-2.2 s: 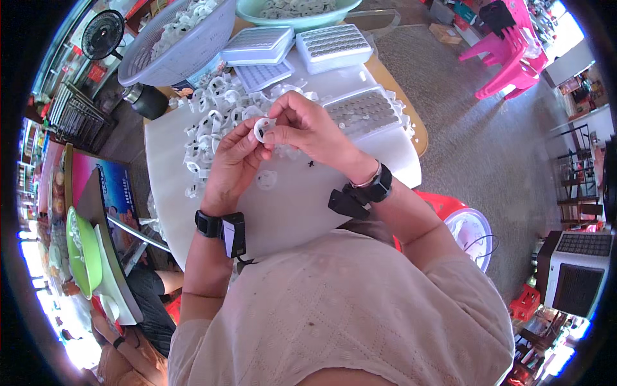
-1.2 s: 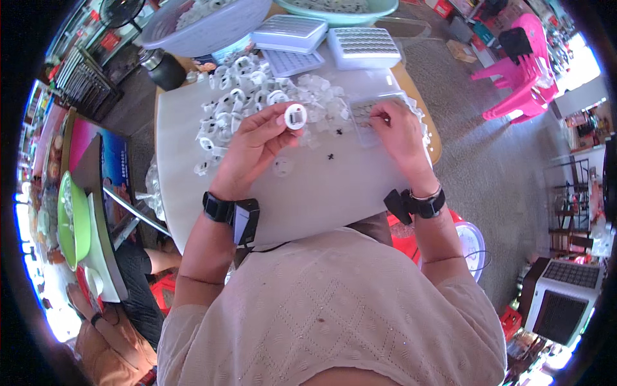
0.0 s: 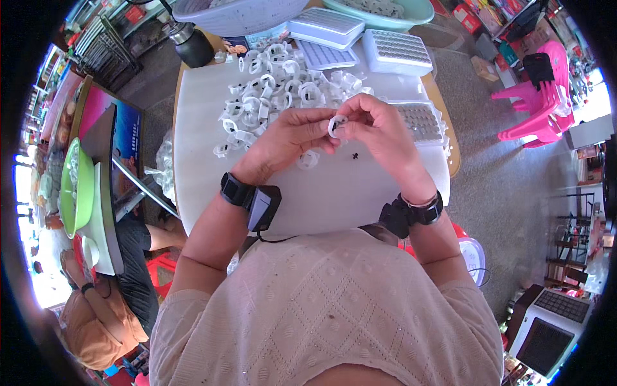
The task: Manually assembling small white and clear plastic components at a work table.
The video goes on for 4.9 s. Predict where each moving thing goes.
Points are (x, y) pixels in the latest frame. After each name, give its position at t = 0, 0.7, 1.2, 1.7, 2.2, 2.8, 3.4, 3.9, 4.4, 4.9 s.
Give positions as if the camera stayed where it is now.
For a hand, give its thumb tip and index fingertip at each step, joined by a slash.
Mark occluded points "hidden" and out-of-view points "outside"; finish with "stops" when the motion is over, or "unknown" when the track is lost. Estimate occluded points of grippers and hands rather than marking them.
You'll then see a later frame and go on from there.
white plastic LED ring housing: (337, 126) (326, 116) (327, 118) (338, 124) (339, 126) (338, 133) (339, 125) (336, 125) (335, 126) (325, 101)
left hand: (329, 121)/(344, 116) (313, 116)/(329, 108) (314, 114)/(330, 106) (328, 119)/(345, 111) (329, 123)/(344, 113) (334, 128)/(346, 119) (331, 118)/(341, 118) (331, 118)/(342, 118) (323, 115)/(339, 117) (313, 102)/(327, 92)
right hand: (342, 127)/(346, 118) (415, 118)/(416, 114) (398, 128)/(397, 124) (351, 125)/(351, 121) (349, 125)/(348, 115) (348, 132)/(345, 120) (342, 131)/(341, 113) (338, 137)/(339, 113) (347, 123)/(348, 110) (353, 119)/(354, 109)

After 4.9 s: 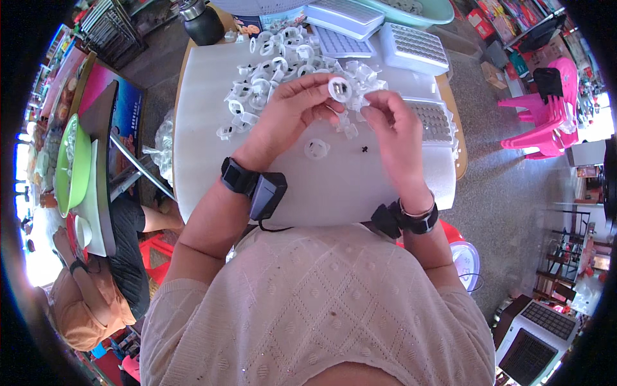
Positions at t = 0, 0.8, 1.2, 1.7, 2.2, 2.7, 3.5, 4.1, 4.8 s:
white plastic LED ring housing: (339, 90) (339, 90) (343, 96) (350, 107) (350, 109) (351, 110) (352, 109) (350, 111) (346, 105)
small clear plastic cover: hidden hidden (373, 119) (354, 108) (353, 109) (353, 110) (354, 107) (351, 108) (346, 103)
left hand: (327, 89)/(342, 81) (323, 88)/(338, 80) (327, 92)/(341, 85) (337, 103)/(351, 97) (340, 104)/(351, 99) (340, 106)/(351, 101) (346, 113)/(351, 100) (345, 115)/(349, 104) (340, 114)/(345, 98)
right hand: (367, 111)/(368, 102) (359, 147)/(357, 140) (382, 123)/(385, 118) (366, 116)/(367, 111) (365, 121)/(366, 116) (366, 122)/(366, 113) (362, 115)/(367, 103) (359, 118)/(360, 111) (355, 112)/(359, 103)

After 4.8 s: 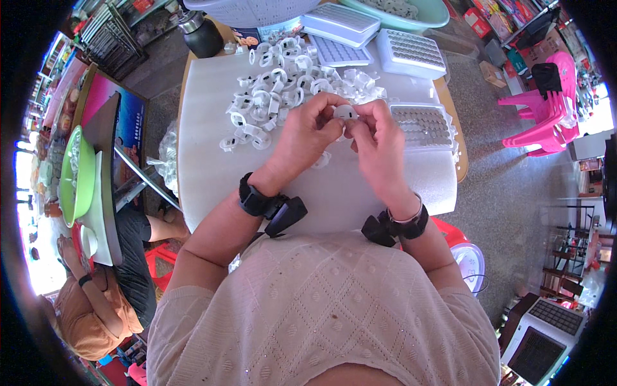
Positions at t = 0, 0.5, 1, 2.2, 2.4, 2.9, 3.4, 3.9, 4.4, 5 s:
white plastic LED ring housing: (345, 114) (375, 122) hidden hidden hidden hidden hidden hidden hidden hidden
white plastic LED ring housing: hidden hidden hidden (344, 104) (339, 112) (328, 103) (337, 104) (351, 127) (335, 109) (338, 111)
small clear plastic cover: (345, 112) (375, 122) hidden hidden hidden hidden hidden hidden hidden hidden
left hand: (340, 123)/(344, 107) (346, 128)/(353, 117) (296, 79)/(306, 75) (324, 95)/(338, 91) (324, 101)/(340, 97) (307, 98)/(332, 88) (319, 104)/(336, 89) (338, 120)/(357, 113) (319, 106)/(340, 99) (322, 105)/(342, 99)
right hand: (355, 120)/(358, 111) (380, 126)/(379, 116) (352, 82)/(348, 67) (357, 102)/(355, 93) (359, 105)/(358, 98) (422, 119)/(420, 115) (409, 120)/(410, 115) (362, 128)/(370, 124) (414, 104)/(415, 95) (405, 131)/(406, 129)

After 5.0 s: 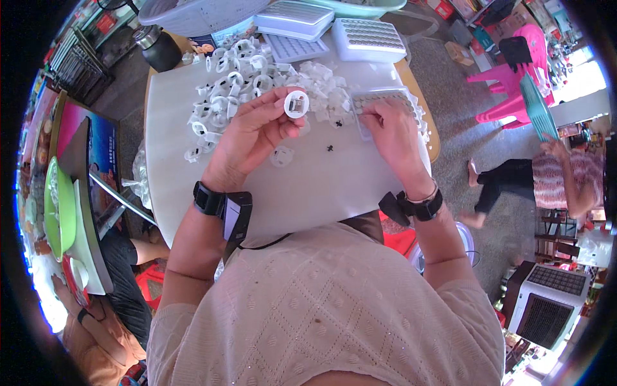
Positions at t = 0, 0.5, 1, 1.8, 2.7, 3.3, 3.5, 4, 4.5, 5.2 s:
white plastic LED ring housing: (296, 104) (308, 112) (302, 112) (302, 122) (306, 114) (306, 107) (304, 112) (311, 107) (284, 84) (290, 87)
left hand: (279, 101)/(300, 92) (296, 108)/(314, 101) (291, 111)/(307, 106) (294, 116)/(308, 113) (293, 106)/(309, 103) (294, 105)/(309, 104) (297, 106)/(311, 101) (298, 103)/(315, 105) (268, 89)/(285, 79) (273, 89)/(289, 82)
right hand: (369, 117)/(371, 114) (330, 110)/(336, 109) (315, 118)/(319, 114) (314, 123)/(312, 111) (314, 117)/(309, 98) (313, 119)/(310, 91) (307, 126)/(304, 99) (322, 106)/(320, 103) (327, 116)/(323, 107) (313, 121)/(312, 113)

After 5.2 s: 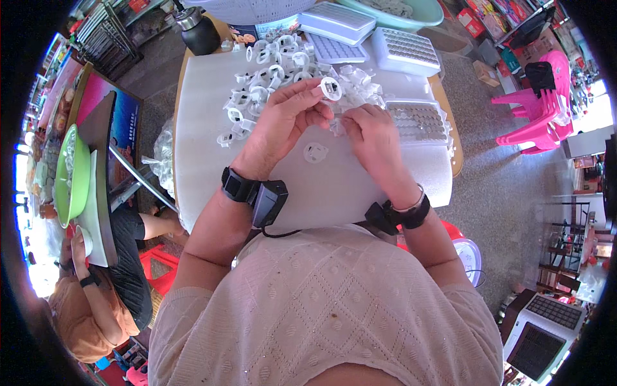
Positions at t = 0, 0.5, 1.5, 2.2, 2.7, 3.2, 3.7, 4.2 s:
white plastic LED ring housing: (331, 89) (328, 89) (344, 107) (346, 110) (349, 108) (339, 107) outside hidden
small clear plastic cover: hidden hidden (354, 113) (349, 111) (350, 107) (339, 105) outside hidden
left hand: (314, 88)/(328, 83) (312, 90)/(328, 86) (331, 106)/(346, 98) (334, 111)/(349, 103) (334, 107)/(341, 97) (332, 114)/(336, 101) (317, 91)/(326, 89) (309, 85)/(317, 82)
right hand: (347, 124)/(347, 117) (354, 141)/(351, 136) (367, 118)/(366, 111) (363, 120)/(362, 113) (358, 113)/(362, 105) (352, 113)/(355, 103) (399, 24)/(394, 9) (343, 89)/(344, 85)

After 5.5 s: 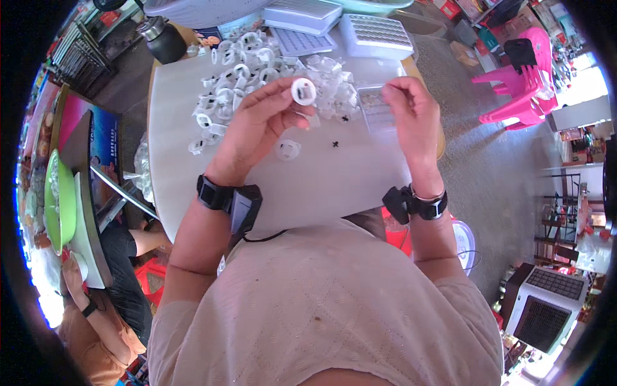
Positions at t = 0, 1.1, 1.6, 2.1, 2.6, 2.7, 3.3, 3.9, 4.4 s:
white plastic LED ring housing: (304, 92) (317, 101) (323, 115) (304, 93) (315, 100) (320, 103) (319, 106) (319, 114) (321, 105)
left hand: (288, 93)/(306, 83) (303, 99)/(320, 88) (314, 109)/(327, 98) (289, 88)/(307, 79) (303, 98)/(319, 90) (306, 101)/(324, 93) (307, 104)/(323, 93) (312, 110)/(325, 103) (307, 102)/(321, 98)
right hand: (387, 90)/(389, 87) (352, 110)/(351, 104) (329, 116)/(337, 106) (405, 111)/(405, 109) (380, 108)/(383, 103) (360, 106)/(364, 100) (331, 105)/(332, 102) (328, 114)/(328, 108) (331, 108)/(332, 93)

